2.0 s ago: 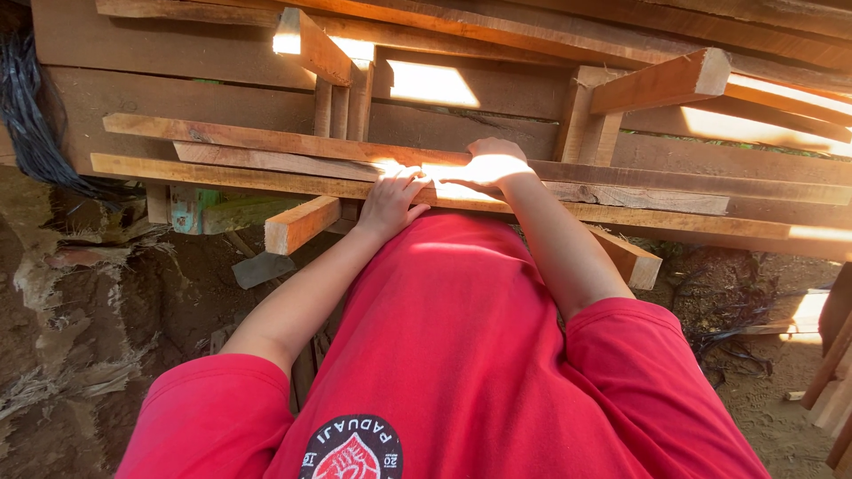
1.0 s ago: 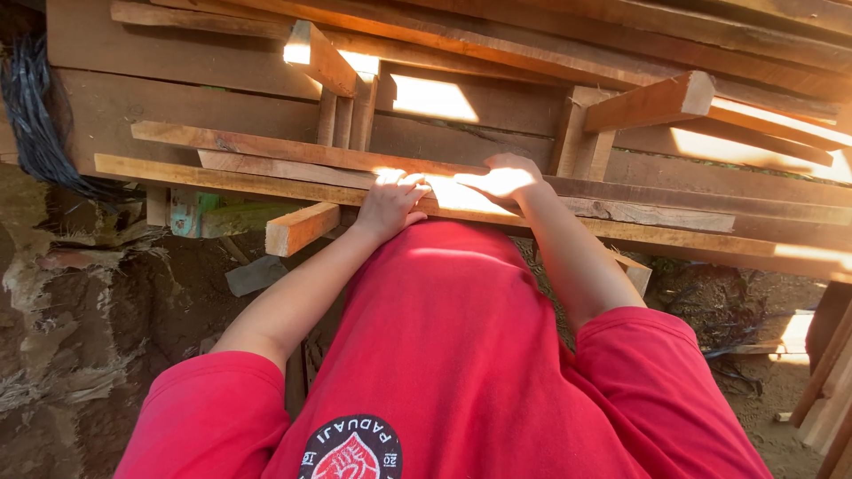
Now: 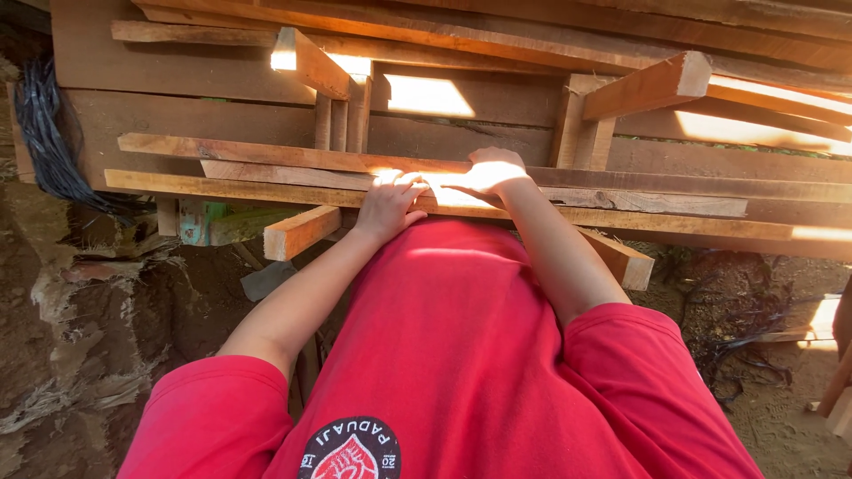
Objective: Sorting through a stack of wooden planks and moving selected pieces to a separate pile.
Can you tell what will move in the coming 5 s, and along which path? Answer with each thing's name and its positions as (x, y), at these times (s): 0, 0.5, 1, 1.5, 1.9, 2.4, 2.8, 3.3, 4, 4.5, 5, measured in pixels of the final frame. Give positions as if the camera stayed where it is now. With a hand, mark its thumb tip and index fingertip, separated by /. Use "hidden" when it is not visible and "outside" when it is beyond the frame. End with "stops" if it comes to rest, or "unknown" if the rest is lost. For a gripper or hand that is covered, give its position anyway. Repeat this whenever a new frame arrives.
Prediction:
reddish-brown wooden slat: (490, 41) (490, 41) (490, 41) outside outside outside (464, 87) (473, 116) (462, 147) (460, 159) (459, 181)
left hand: (421, 216)/(424, 188) (436, 203)/(427, 173) (432, 149)/(420, 150) (412, 24)/outside outside (425, 26)/(423, 1) (439, 113)/(424, 92) (446, 130)/(445, 115) (445, 137)/(435, 146) (444, 161)/(434, 152) (428, 189)/(428, 167)
right hand: (445, 174)/(474, 177) (440, 164)/(471, 172) (468, 113)/(485, 128) (513, 33)/(527, 1) (510, 3)/outside (490, 3)/outside (483, 116)/(500, 98) (474, 130)/(484, 111) (471, 140)/(482, 148) (469, 162)/(483, 158) (480, 196)/(484, 176)

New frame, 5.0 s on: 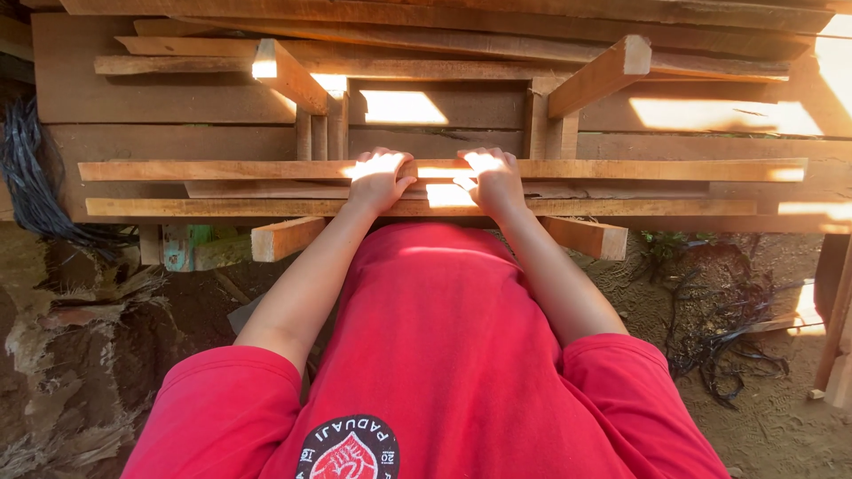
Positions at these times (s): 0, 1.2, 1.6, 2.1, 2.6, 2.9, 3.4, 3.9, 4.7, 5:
reddish-brown wooden slat: (441, 169) (434, 212) (436, 215) (435, 214) (434, 215) (435, 217) (434, 217) (446, 212) stops
left hand: (412, 182)/(410, 160) (405, 225)/(404, 204) (414, 223)/(407, 210) (408, 229)/(409, 203) (412, 228)/(409, 204) (413, 229)/(407, 205) (413, 229)/(407, 204) (420, 200)/(409, 183) (409, 21)/(401, 25) outside
right hand: (463, 183)/(465, 163) (460, 226)/(460, 203) (461, 232)/(468, 213) (459, 230)/(458, 207) (460, 231)/(458, 206) (461, 231)/(460, 206) (442, 213)/(456, 201) (448, 181)/(453, 177) (457, 15)/(461, 20) outside

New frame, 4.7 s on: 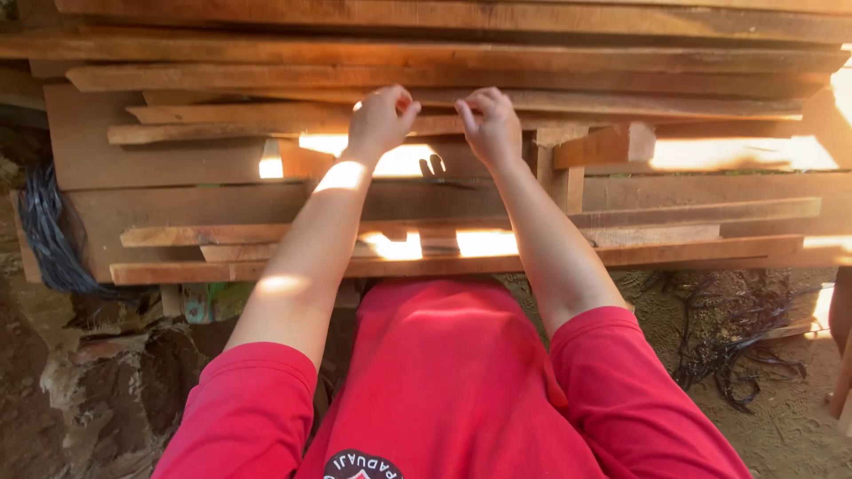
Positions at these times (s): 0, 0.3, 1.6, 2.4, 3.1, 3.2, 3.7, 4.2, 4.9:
long pale wooden slat: hidden hidden outside (455, 9) (449, 80) stops
long pale wooden slat: hidden hidden outside outside outside outside outside (450, 11) (449, 71)
left hand: (414, 108)/(406, 109) outside unknown
right hand: (461, 105)/(465, 107) outside outside (505, 1)/outside outside outside outside (507, 46)/outside outside

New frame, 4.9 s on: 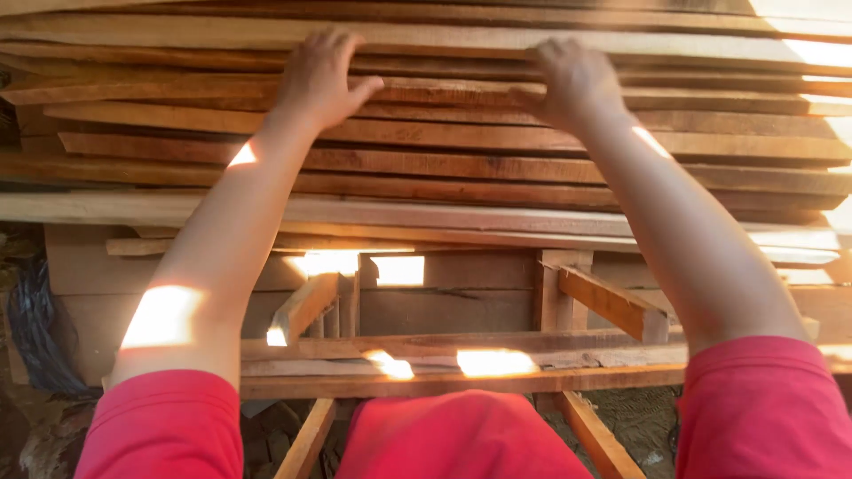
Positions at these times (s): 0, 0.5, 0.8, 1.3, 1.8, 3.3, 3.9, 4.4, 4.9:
pair of pale wooden slats: (453, 36) (453, 36) (444, 28) (450, 42) (443, 50) (459, 199) stops
long cream slat with a tapered end: hidden hidden hidden hidden hidden hidden hidden (478, 36) (463, 169)
left hand: (378, 78)/(359, 41) outside (351, 52)/(348, 6) (350, 67)/(352, 9) (357, 79)/(352, 18) outside unknown

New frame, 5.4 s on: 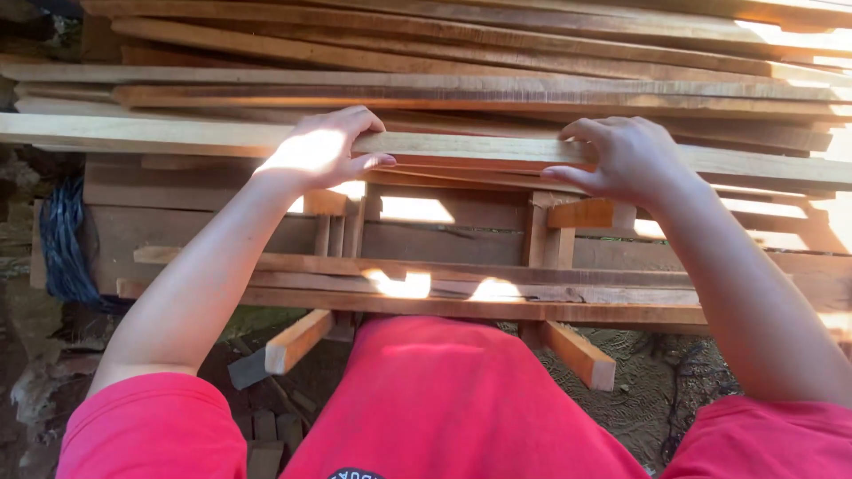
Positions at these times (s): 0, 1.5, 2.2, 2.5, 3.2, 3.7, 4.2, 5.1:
long cream slat with a tapered end: (466, 149) (444, 239) (445, 271) (443, 293) (444, 316) (444, 312) (440, 308) (438, 325)
left hand: (389, 163)/(379, 136) (418, 237)/(408, 235) (416, 289)/(405, 272) (414, 314)/(412, 295) (420, 358)/(416, 322) (415, 354)/(417, 342) (405, 350)/(404, 311) (410, 349)/(409, 330)
right hand: (553, 176)/(570, 140) (456, 239)/(465, 240) (459, 305)/(471, 285) (463, 324)/(467, 305) (450, 349)/(476, 341) (454, 345)/(476, 330) (451, 341)/(475, 329) (463, 357)/(465, 337)

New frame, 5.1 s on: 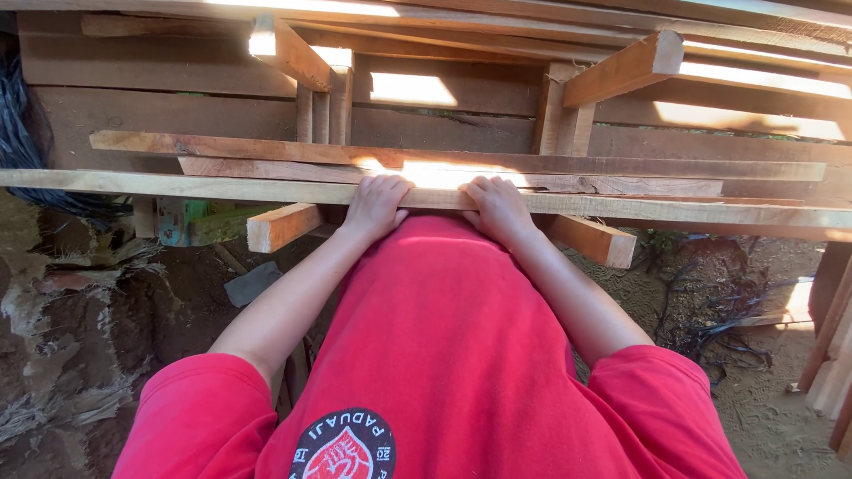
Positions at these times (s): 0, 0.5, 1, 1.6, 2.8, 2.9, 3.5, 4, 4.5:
left hand: (408, 212)/(407, 192) (413, 216)/(410, 192) (413, 216)/(412, 204) (410, 220)/(412, 195) (419, 154)/(409, 146) (417, 146)/(409, 149) outside outside outside
right hand: (464, 215)/(467, 194) (464, 218)/(467, 194) (465, 220)/(472, 206) (471, 222)/(473, 198) (454, 148)/(469, 156) (453, 147)/(469, 157) outside outside outside

